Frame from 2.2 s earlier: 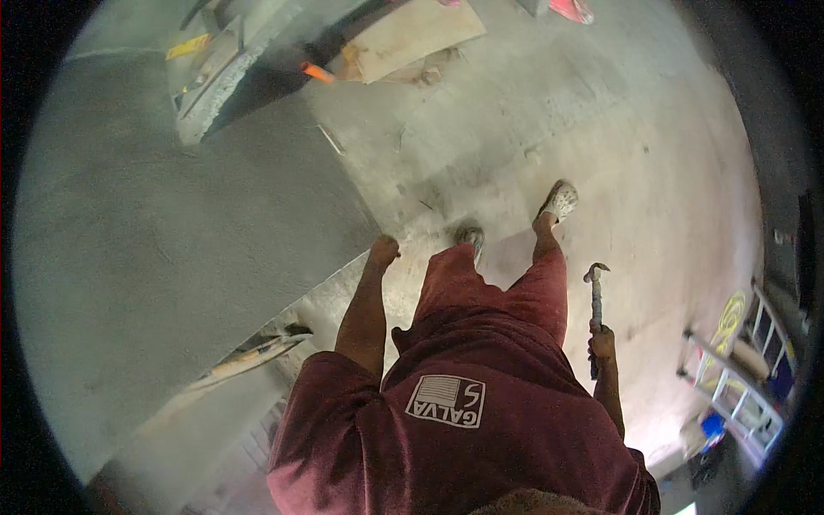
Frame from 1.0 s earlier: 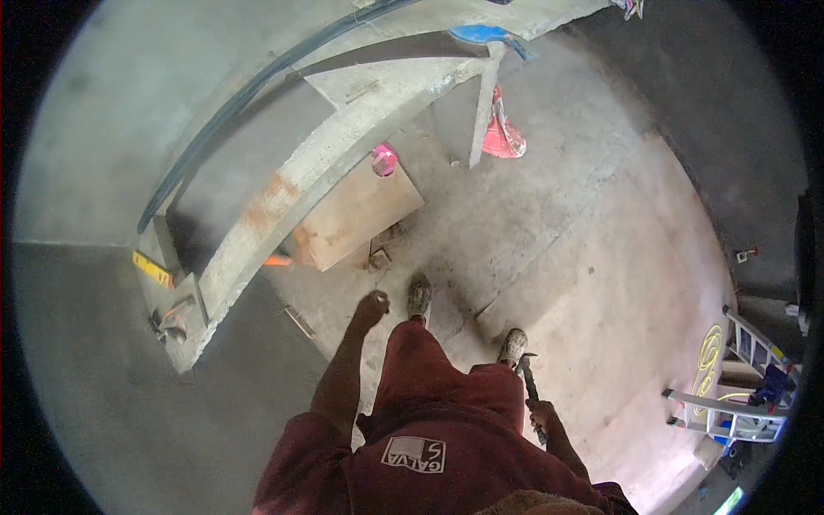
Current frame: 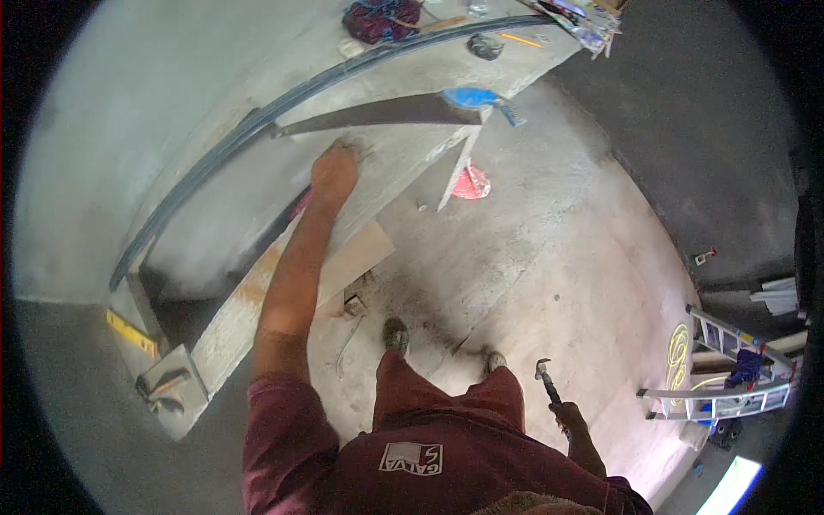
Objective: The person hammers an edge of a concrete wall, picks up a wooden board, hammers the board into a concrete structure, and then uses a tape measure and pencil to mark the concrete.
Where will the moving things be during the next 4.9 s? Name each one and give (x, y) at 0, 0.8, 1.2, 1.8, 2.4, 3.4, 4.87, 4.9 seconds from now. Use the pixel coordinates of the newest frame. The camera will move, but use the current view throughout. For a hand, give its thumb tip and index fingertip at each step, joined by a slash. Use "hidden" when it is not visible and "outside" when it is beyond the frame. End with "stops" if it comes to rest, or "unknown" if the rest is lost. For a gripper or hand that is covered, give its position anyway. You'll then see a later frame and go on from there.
claw hammer: (551, 390) (549, 334) (525, 355) (457, 475) outside outside outside outside
small metal nails: (353, 145) (326, 429) outside outside outside outside hidden hidden
left hand: (358, 154)/(348, 149) (322, 441)/(310, 425) outside outside outside outside outside outside
right hand: (551, 407)/(559, 416) (554, 344)/(564, 341) (525, 364)/(533, 354) (465, 471)/(468, 466) outside outside outside outside

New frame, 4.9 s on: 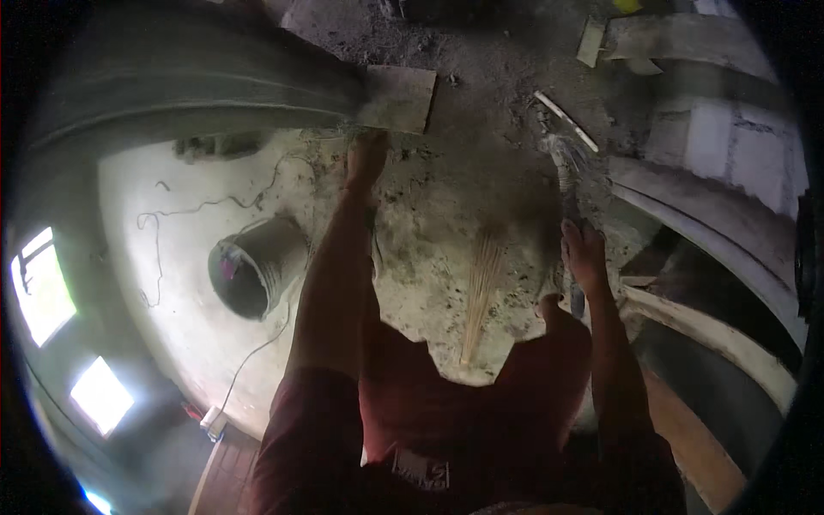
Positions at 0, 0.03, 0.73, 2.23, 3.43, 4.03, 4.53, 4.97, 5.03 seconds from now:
claw hammer: (568, 210) (555, 202) (483, 146) (448, 112) (450, 109) (448, 112) (445, 103) (443, 114) (450, 113)
left hand: (391, 142)/(391, 140) (396, 131)/(396, 129) (419, 98)/(415, 97) (422, 104)/(415, 98) (415, 124)/(395, 93) (421, 120)/(402, 85) (416, 123)/(398, 91) stops
right hand: (571, 225)/(565, 236) (561, 217)/(557, 228) (475, 153)/(482, 166) (444, 121)/(458, 120) (446, 122)/(454, 123) (452, 119)/(464, 118) (447, 119)/(461, 118) (447, 128)/(457, 125) (442, 127)/(453, 128)

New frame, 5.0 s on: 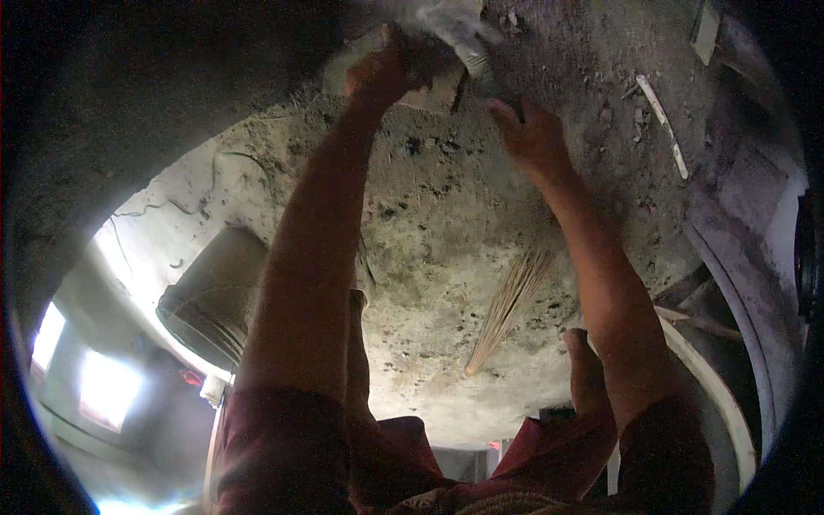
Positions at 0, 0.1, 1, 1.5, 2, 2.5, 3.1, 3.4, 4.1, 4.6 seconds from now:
claw hammer: (483, 80) (504, 88) (487, 78) (612, 310) (621, 411) hidden hidden hidden hidden hidden
left hand: (426, 88)/(389, 27) (419, 85)/(379, 28) (424, 84)/(381, 25) (417, 138)/(390, 105) (315, 391)/(311, 373) (306, 508)/(305, 489) outside/(135, 510) unknown
right hand: (492, 113)/(507, 105) (489, 120)/(506, 115) (498, 114)/(512, 109) (602, 339)/(604, 343) (615, 424)/(620, 435) (677, 393)/(676, 396) (746, 416)/(749, 389) (751, 385)/(754, 355) unknown

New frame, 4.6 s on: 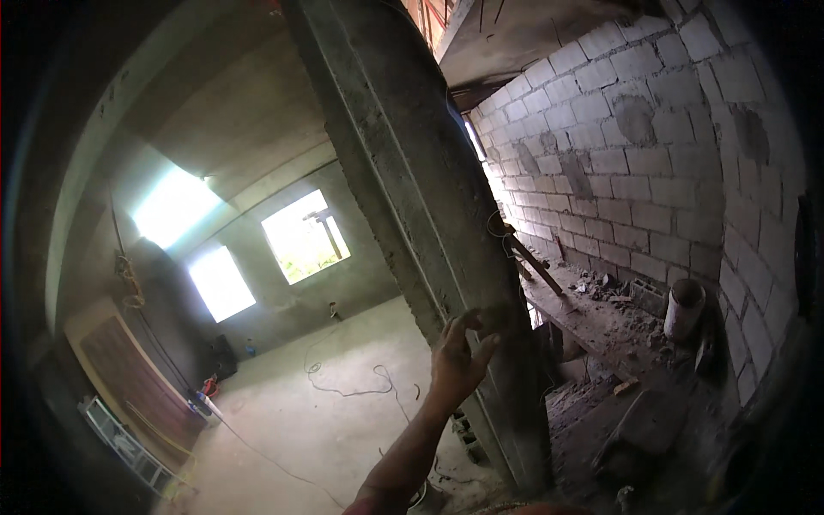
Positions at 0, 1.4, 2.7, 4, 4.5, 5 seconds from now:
claw hammer: hidden hidden (641, 448) hidden hidden (651, 495)
thin white string line: (496, 225) (538, 296) (508, 278) (529, 304) (537, 319) (545, 335)
left hand: (493, 338)/(473, 314) (538, 320)/(538, 312) (519, 315)/(516, 310) (534, 336)/(532, 320) (528, 338)/(521, 327) (535, 316)/(530, 318)
right hand: (614, 494)/(616, 500) (628, 424)/(629, 434) (643, 465)/(645, 473) (629, 436)/(632, 437) (650, 475)/(654, 472) (654, 501)/(666, 504)

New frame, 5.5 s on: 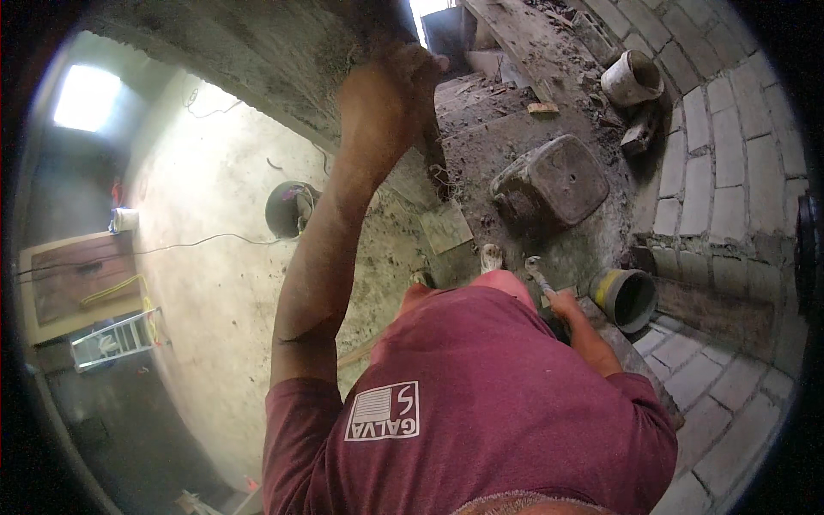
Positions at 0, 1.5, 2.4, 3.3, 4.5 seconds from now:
claw hammer: (545, 285) (577, 195) (597, 184) hidden hidden
thin white string line: (430, 97) (422, 153) (502, 188) hidden hidden
left hand: (442, 62)/(431, 61) (450, 155)/(446, 162) (504, 175)/(508, 177) (338, 315)/(297, 311) (298, 397)/(305, 402)
right hand: (549, 293)/(559, 300) (569, 211)/(575, 211) (504, 196)/(504, 192) (494, 264)/(502, 254) (228, 294)/(232, 291)

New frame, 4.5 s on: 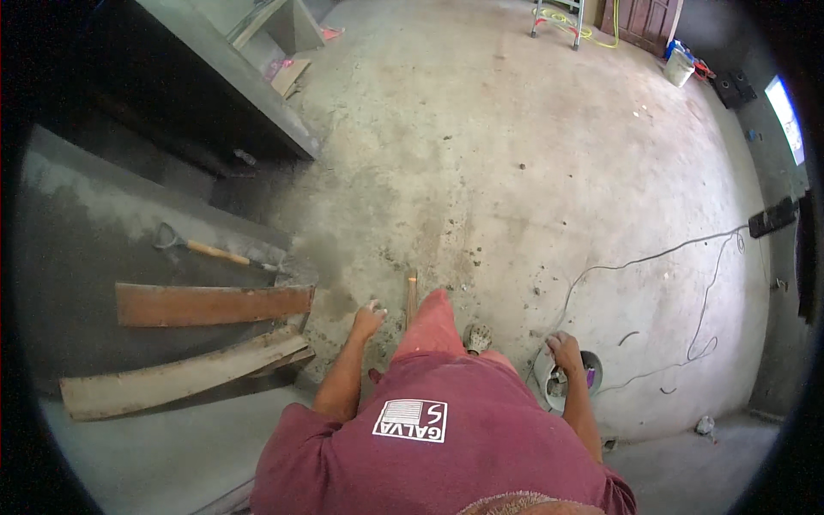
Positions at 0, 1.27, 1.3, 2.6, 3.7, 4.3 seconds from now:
left hand: (388, 311)/(380, 303) (390, 129)/(385, 136) (387, 124)/(382, 130) (329, 15)/(329, 22) outside outside
right hand: (552, 341)/(552, 342) (517, 79)/(517, 82) (510, 69)/(510, 72) outside outside outside

